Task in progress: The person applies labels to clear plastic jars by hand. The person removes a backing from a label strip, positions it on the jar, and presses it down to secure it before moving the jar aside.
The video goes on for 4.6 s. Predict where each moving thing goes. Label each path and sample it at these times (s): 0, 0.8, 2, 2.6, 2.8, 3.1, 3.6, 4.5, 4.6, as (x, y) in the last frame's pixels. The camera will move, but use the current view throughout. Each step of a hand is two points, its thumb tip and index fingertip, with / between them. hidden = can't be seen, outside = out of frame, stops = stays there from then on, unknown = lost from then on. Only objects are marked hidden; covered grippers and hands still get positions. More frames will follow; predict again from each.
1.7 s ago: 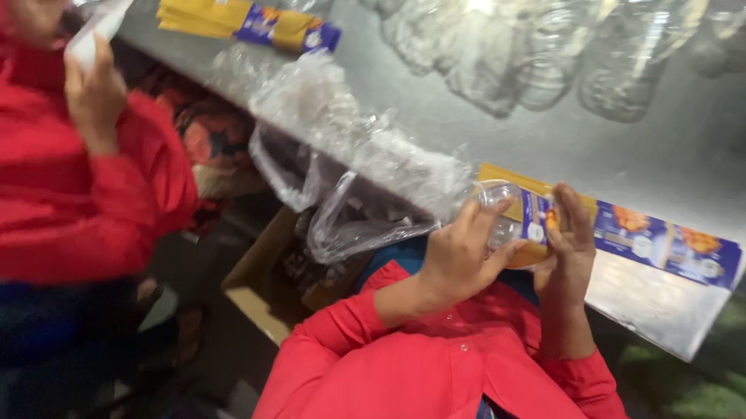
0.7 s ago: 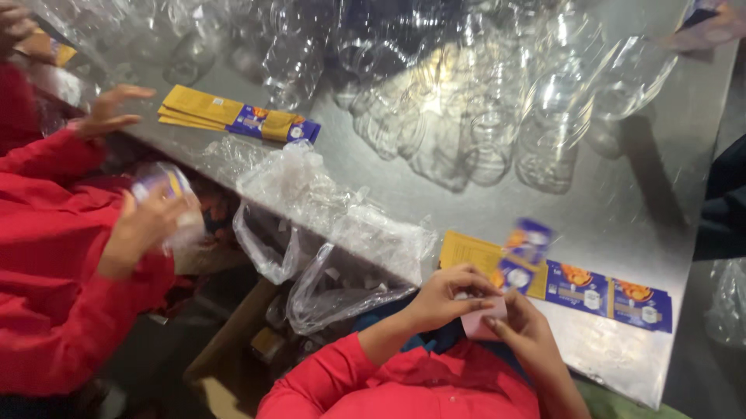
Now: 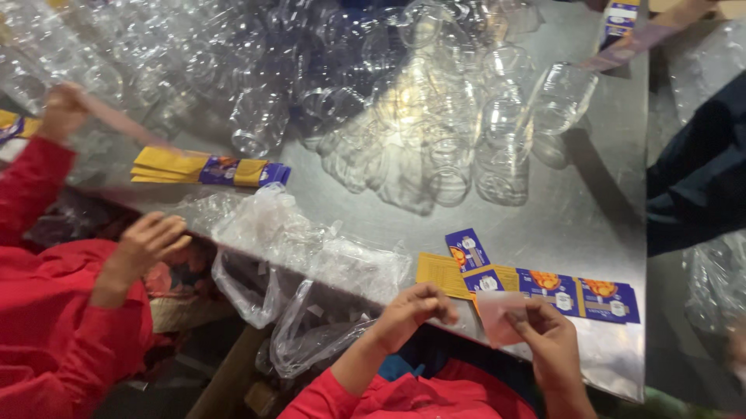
clear plastic jar: hidden hidden hidden (442, 161) (450, 141) (415, 185) (439, 366) (448, 350) (461, 321)
purple and yellow label strip: (487, 291) (455, 364) (397, 331) (588, 369) (597, 357) (591, 369) (440, 358) (444, 324) (444, 294)
left hand: (445, 314)/(448, 306) (445, 355)/(440, 335) (362, 313)/(358, 315) (441, 205)/(434, 185) (471, 157)/(448, 126) (403, 189)/(390, 166) (414, 326)/(445, 314) (414, 327)/(434, 286) (420, 301)/(431, 269)
right hand: (506, 325)/(504, 311) (468, 360)/(472, 329) (427, 352)/(424, 334) (614, 343)/(606, 342) (610, 345)/(604, 342) (604, 344)/(597, 347) (460, 365)/(451, 354) (492, 388)/(475, 319) (499, 367)/(491, 316)

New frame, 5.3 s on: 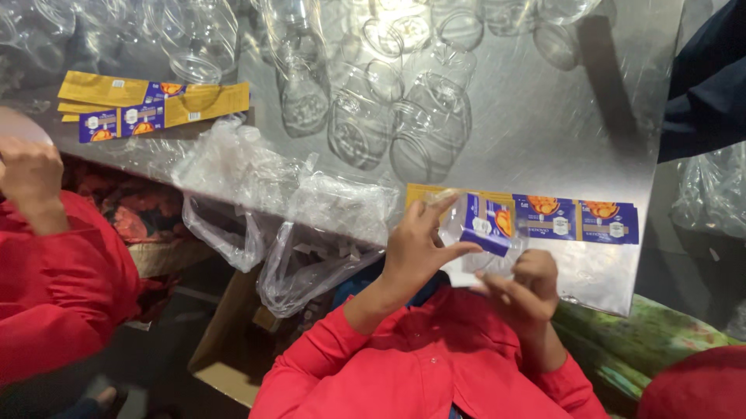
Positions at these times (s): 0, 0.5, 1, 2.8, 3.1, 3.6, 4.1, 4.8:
clear plastic jar: (484, 233) (473, 230) (266, 335) hidden hidden hidden hidden hidden
purple and yellow label strip: (487, 226) (487, 229) (276, 338) hidden hidden hidden hidden hidden
purple and yellow label strip: (525, 215) (525, 215) (511, 217) (548, 252) (490, 289) (449, 283) (484, 285) (543, 296)
left hand: (476, 246)/(453, 194) (476, 239)/(451, 195) (278, 305)/(246, 290) (405, 242)/(411, 235) (432, 264)/(432, 248) (439, 268)/(442, 260) (312, 243)/(315, 242) (436, 132)/(429, 115)
right hand: (469, 284)/(488, 271) (490, 236)/(506, 199) (440, 232)/(435, 223) (671, 263)/(695, 252) (505, 277)/(524, 243) (456, 282)/(449, 270) (488, 265)/(481, 261) (549, 282)/(544, 262)

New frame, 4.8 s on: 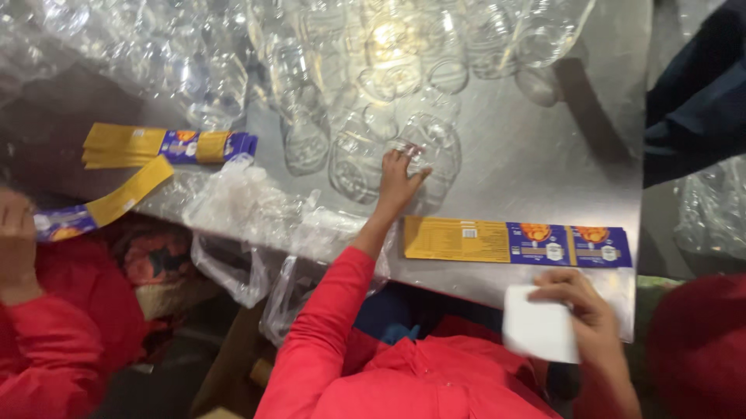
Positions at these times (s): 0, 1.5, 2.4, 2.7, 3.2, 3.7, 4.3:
purple and yellow label strip: (541, 322) (432, 243) (480, 266) (492, 258) (383, 316) (257, 407) hidden
clear plastic jar: (425, 157) (455, 263) (478, 268) (481, 256) (362, 298) (234, 397) hidden
clear jar with yellow label and white rim: hidden (543, 161) (543, 161) (543, 161) (471, 186) (263, 349) hidden
left hand: (429, 169)/(421, 153) (414, 268)/(412, 216) (474, 263)/(445, 228) (490, 273)/(460, 226) (391, 308)/(397, 244) (264, 381)/(254, 358) (320, 274)/(309, 256)
right hand: (545, 307)/(538, 288) (474, 317)/(484, 281) (480, 275)/(493, 270) (500, 261)/(504, 240) (480, 215)/(491, 204) (447, 253)/(446, 229) (454, 267)/(453, 249)

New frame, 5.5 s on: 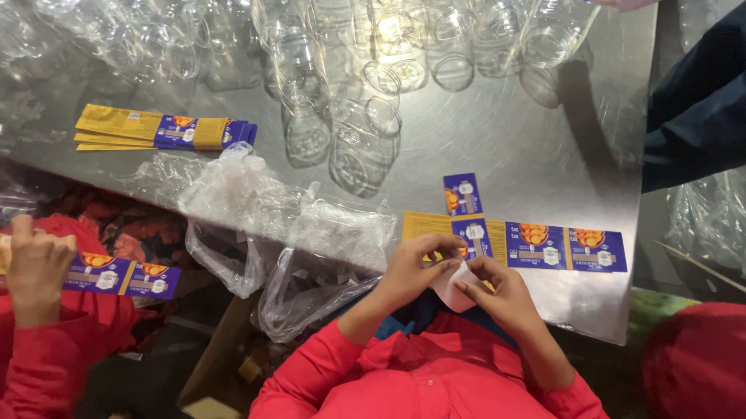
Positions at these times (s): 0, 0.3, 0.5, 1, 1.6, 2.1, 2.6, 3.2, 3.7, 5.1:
purple and yellow label strip: (466, 250) (475, 246) (478, 249) (548, 273) (457, 321) (449, 311) (438, 315) (560, 303) (438, 335) (443, 267)
clear plastic jar: (365, 145) (365, 145) (365, 145) (365, 145) (365, 145) (365, 145) (365, 145) (365, 145) (438, 341) (442, 271)
left hand: (455, 262)/(459, 249) (457, 275)/(458, 260) (433, 247)/(442, 248) (412, 259)/(422, 250) (449, 303)/(447, 289) (369, 277)/(378, 278) (402, 307)/(405, 284) (411, 112)/(428, 76) (418, 300)/(449, 286) (439, 298)/(406, 250)
right hand: (465, 285)/(464, 274) (470, 283)/(464, 269) (492, 278)/(484, 265) (693, 306)/(711, 283) (456, 309)/(453, 298) (456, 302)/(447, 297) (438, 290)/(426, 279) (582, 310)/(583, 298) (460, 340)/(452, 325) (434, 350)/(450, 325)

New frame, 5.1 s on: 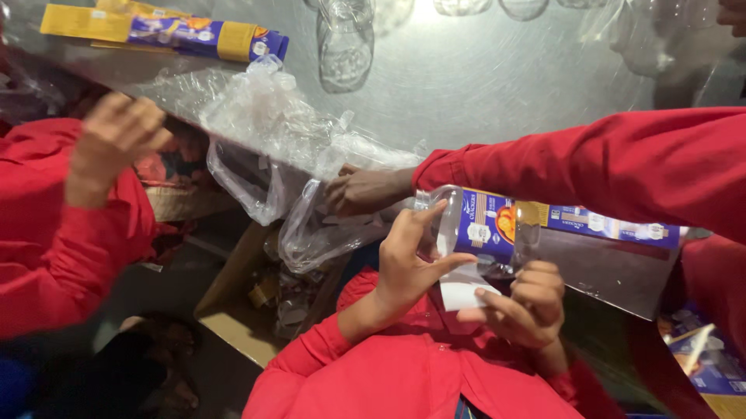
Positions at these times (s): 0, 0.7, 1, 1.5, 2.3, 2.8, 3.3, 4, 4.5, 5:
purple and yellow label strip: (484, 227) (469, 230) (327, 280) hidden hidden hidden hidden hidden hidden hidden
clear plastic jar: (478, 230) (461, 229) (316, 278) hidden hidden hidden hidden hidden hidden hidden
purple and yellow label strip: (559, 219) (559, 219) (559, 219) (503, 222) (495, 236) (565, 272) (587, 278) (478, 296) (480, 268) (468, 277)
left hand: (473, 259)/(441, 204) (459, 235)/(435, 198) (320, 269)/(299, 244) (428, 260)/(426, 235) (446, 254)/(457, 245) (421, 241)/(422, 241) (465, 260)/(470, 248) (470, 271)/(462, 250) (422, 249)/(426, 240) (412, 234)/(417, 229)
right hand: (461, 312)/(483, 288) (473, 233)/(489, 197) (466, 223)/(469, 202) (477, 259)/(472, 250) (519, 264)/(520, 251) (738, 273)/(729, 266) (613, 293)/(628, 274) (470, 278)/(468, 265) (489, 261)/(484, 255) (475, 264)/(468, 258)

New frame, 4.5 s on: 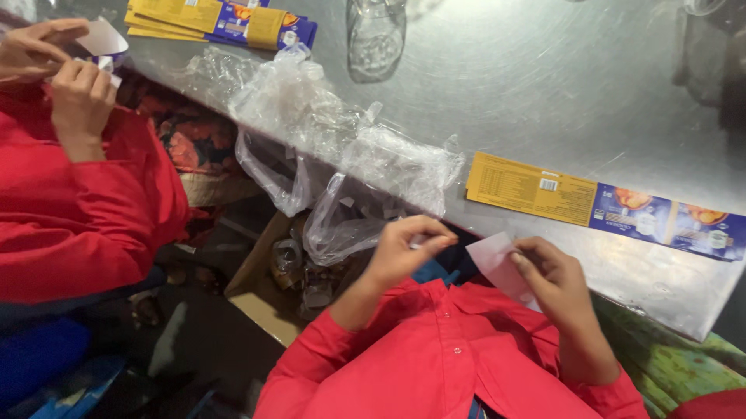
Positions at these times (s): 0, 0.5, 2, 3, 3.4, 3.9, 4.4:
purple and yellow label strip: (504, 265) (490, 273) (577, 289) (487, 292) (490, 298) (492, 167) (544, 228)
clear plastic jar: (375, 40) (375, 40) (375, 40) (490, 302) (489, 307) (513, 180) (548, 240)
left hand: (445, 244)/(450, 235) (436, 227)/(441, 222) outside (474, 256)/(511, 252) (440, 298)/(507, 253) (479, 212)/(458, 143) (528, 257)/(507, 186)
right hand: (515, 260)/(510, 253) (499, 262)/(493, 255) (591, 284)/(585, 259) (515, 303)/(506, 281) (516, 303)/(504, 282) (513, 270)/(530, 251) (527, 289)/(543, 282)

